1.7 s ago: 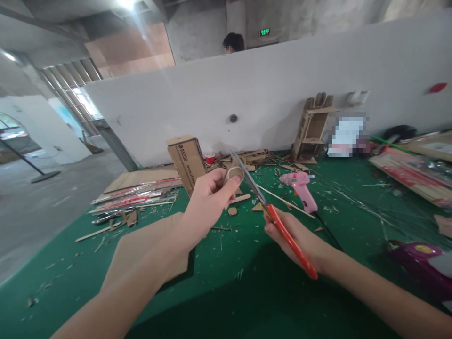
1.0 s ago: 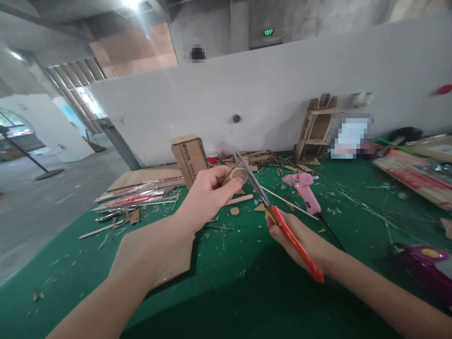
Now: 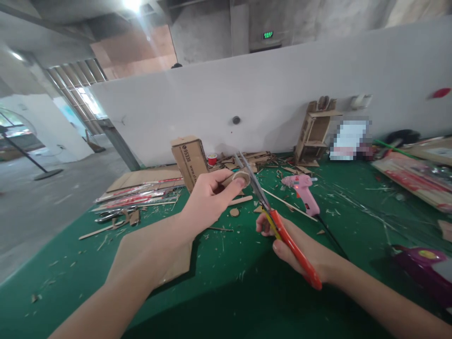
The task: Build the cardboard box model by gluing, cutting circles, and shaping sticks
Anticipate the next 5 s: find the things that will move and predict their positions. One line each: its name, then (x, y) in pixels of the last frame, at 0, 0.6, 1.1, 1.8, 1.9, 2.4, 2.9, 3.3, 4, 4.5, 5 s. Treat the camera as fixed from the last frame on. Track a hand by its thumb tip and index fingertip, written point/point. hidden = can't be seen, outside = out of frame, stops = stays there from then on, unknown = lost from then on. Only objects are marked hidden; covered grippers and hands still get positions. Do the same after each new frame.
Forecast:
orange and yellow scissors: (270, 211) (271, 212) (271, 211) (270, 210) (271, 210) (270, 211) (268, 211) (266, 210) (268, 210) (263, 214) (278, 193)
round cardboard disc: (241, 179) (242, 181) (245, 179) (242, 179) (243, 179) (241, 179) (237, 180) (237, 180) (236, 182) (233, 187) (224, 175)
left hand: (248, 179)/(244, 193) (250, 180)/(237, 198) (249, 177)/(243, 192) (246, 176)/(241, 191) (245, 175)/(242, 191) (245, 178)/(241, 192) (242, 177)/(234, 195) (241, 177)/(239, 193) (240, 178)/(232, 197) (238, 186)/(224, 203) (233, 176)/(226, 187)
right hand: (269, 245)/(260, 228) (264, 233)/(271, 235) (265, 241)/(263, 229) (264, 230)/(270, 233) (263, 230)/(271, 233) (268, 241)/(265, 232) (261, 232)/(270, 234) (260, 234)/(267, 234) (266, 236)/(265, 235) (259, 239)/(269, 236) (273, 212)/(269, 220)

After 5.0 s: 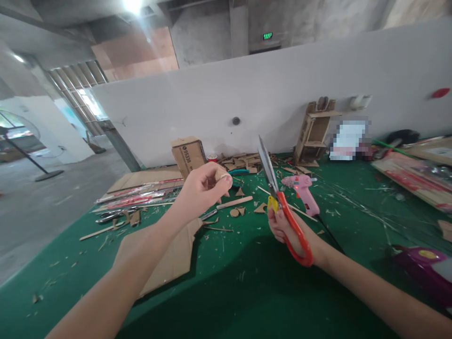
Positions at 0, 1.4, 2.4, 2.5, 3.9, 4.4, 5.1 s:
orange and yellow scissors: (278, 194) (266, 208) stops
round cardboard disc: (224, 176) (234, 175) stops
left hand: (232, 177)/(225, 188) (243, 177)/(240, 183) (243, 178)/(237, 187) (243, 178)/(238, 187) (244, 178)/(244, 190) (244, 179)/(243, 192) (243, 177)/(243, 187)
right hand: (273, 212)/(269, 220) (267, 238)/(267, 236) (258, 231)/(270, 233) (257, 230)/(269, 233) (268, 246)/(262, 234) (261, 235)/(269, 237) (261, 239)/(267, 235)

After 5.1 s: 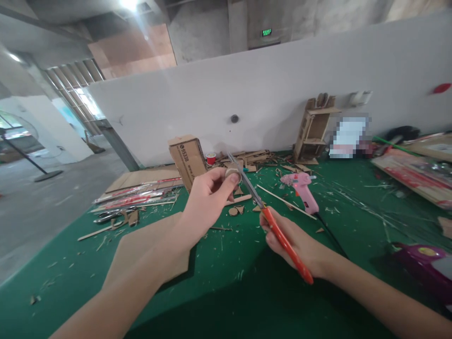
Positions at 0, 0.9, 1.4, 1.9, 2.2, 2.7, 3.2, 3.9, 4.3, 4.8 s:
left hand: (241, 174)/(242, 185) (242, 175)/(241, 187) (243, 174)/(243, 185) (240, 176)/(237, 192) (239, 180)/(238, 191) (241, 174)/(240, 191) (240, 179)/(235, 197) (241, 175)/(235, 195) (239, 173)/(235, 194) (236, 172)/(231, 190)
right hand: (260, 237)/(266, 233) (265, 237)/(267, 234) (261, 232)/(268, 234) (262, 234)/(268, 235) (261, 235)/(267, 237) (261, 235)/(267, 235) (258, 233)/(272, 239) (268, 251)/(259, 231) (271, 254)/(257, 229) (268, 252)/(261, 232)

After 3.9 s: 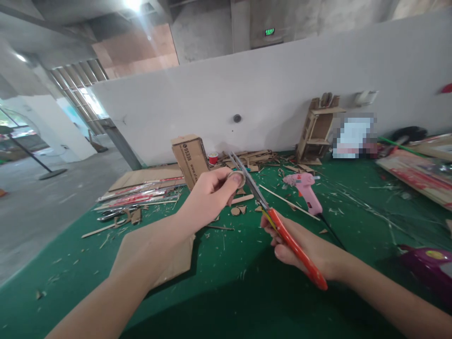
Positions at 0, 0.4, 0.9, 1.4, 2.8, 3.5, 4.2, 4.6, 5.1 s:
orange and yellow scissors: (268, 209) (267, 209) (266, 207) (266, 208) (264, 214) (270, 199) (267, 192) (253, 195) (267, 181)
round cardboard disc: (237, 179) (237, 178) (233, 176) (235, 177) (230, 185) (241, 215) (249, 236) stops
printed cardboard box model: (191, 161) (191, 161) (191, 161) (191, 161) (191, 161) (191, 161) (191, 161) (194, 170) (189, 176)
left hand: (243, 174)/(237, 194) (241, 173)/(237, 193) (238, 172)/(233, 189) (241, 173)/(237, 189) (238, 182)/(229, 198) (257, 214)/(244, 227) (211, 168)/(208, 158) (183, 158)/(179, 142) (181, 155)/(176, 143)
right hand: (270, 251)/(261, 230) (273, 253)/(259, 228) (271, 251)/(262, 232) (267, 234)/(267, 235) (264, 238)/(271, 240) (261, 220)/(271, 231) (259, 212)/(262, 217) (256, 223)/(258, 217) (262, 207)/(266, 204)

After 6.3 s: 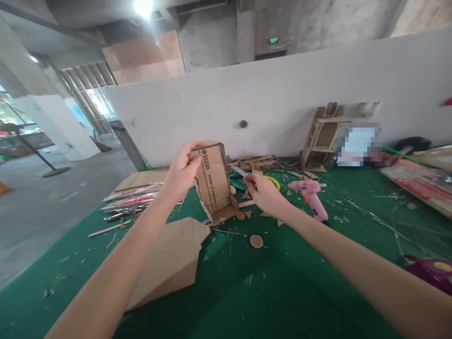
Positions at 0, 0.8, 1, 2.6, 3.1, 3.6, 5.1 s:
orange and yellow scissors: (253, 178) (266, 183) stops
printed cardboard box model: (214, 183) (222, 176) (221, 176) (225, 179) (239, 190) (240, 192) (231, 197)
left hand: (201, 156)/(205, 145) (207, 162)/(205, 145) (205, 164)/(202, 146) (214, 165)/(214, 148) (220, 167)/(212, 148) (219, 198)/(216, 183) (196, 192)/(197, 188)
right hand: (249, 184)/(245, 180) (247, 194)/(244, 195) (248, 194)/(245, 194) (255, 228)/(249, 214) (271, 211)/(262, 205) (253, 203)/(256, 169) (243, 213)/(245, 185)

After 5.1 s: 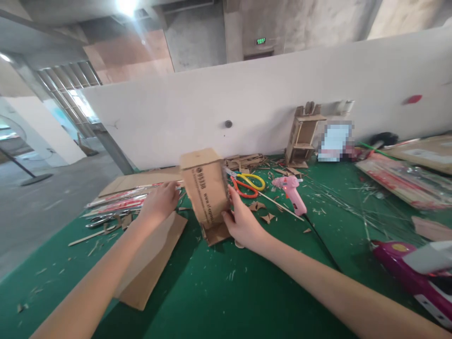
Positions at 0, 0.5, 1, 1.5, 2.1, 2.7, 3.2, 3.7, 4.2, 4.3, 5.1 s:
printed cardboard box model: (209, 196) (199, 191) (197, 189) (199, 189) (221, 188) (208, 190) (208, 190) (212, 190) (205, 188) (200, 185) (178, 198)
short thin stick: hidden hidden hidden hidden hidden (183, 194) (208, 204) (250, 220) (272, 238) (267, 242) (251, 241)
left hand: (180, 193)/(182, 188) (200, 196)/(191, 183) (199, 193)/(194, 183) (193, 208)/(195, 183) (221, 210)/(212, 185) (178, 197)/(174, 204) unknown
right hand: (225, 211)/(226, 184) (235, 208)/(222, 199) (230, 199)/(227, 195) (247, 201)/(245, 194) (258, 217)/(255, 208) (238, 201)/(241, 206) (225, 205)/(217, 169) (255, 220)/(252, 218) (257, 230)/(252, 229) (254, 232)/(249, 227) (243, 228)/(236, 227)

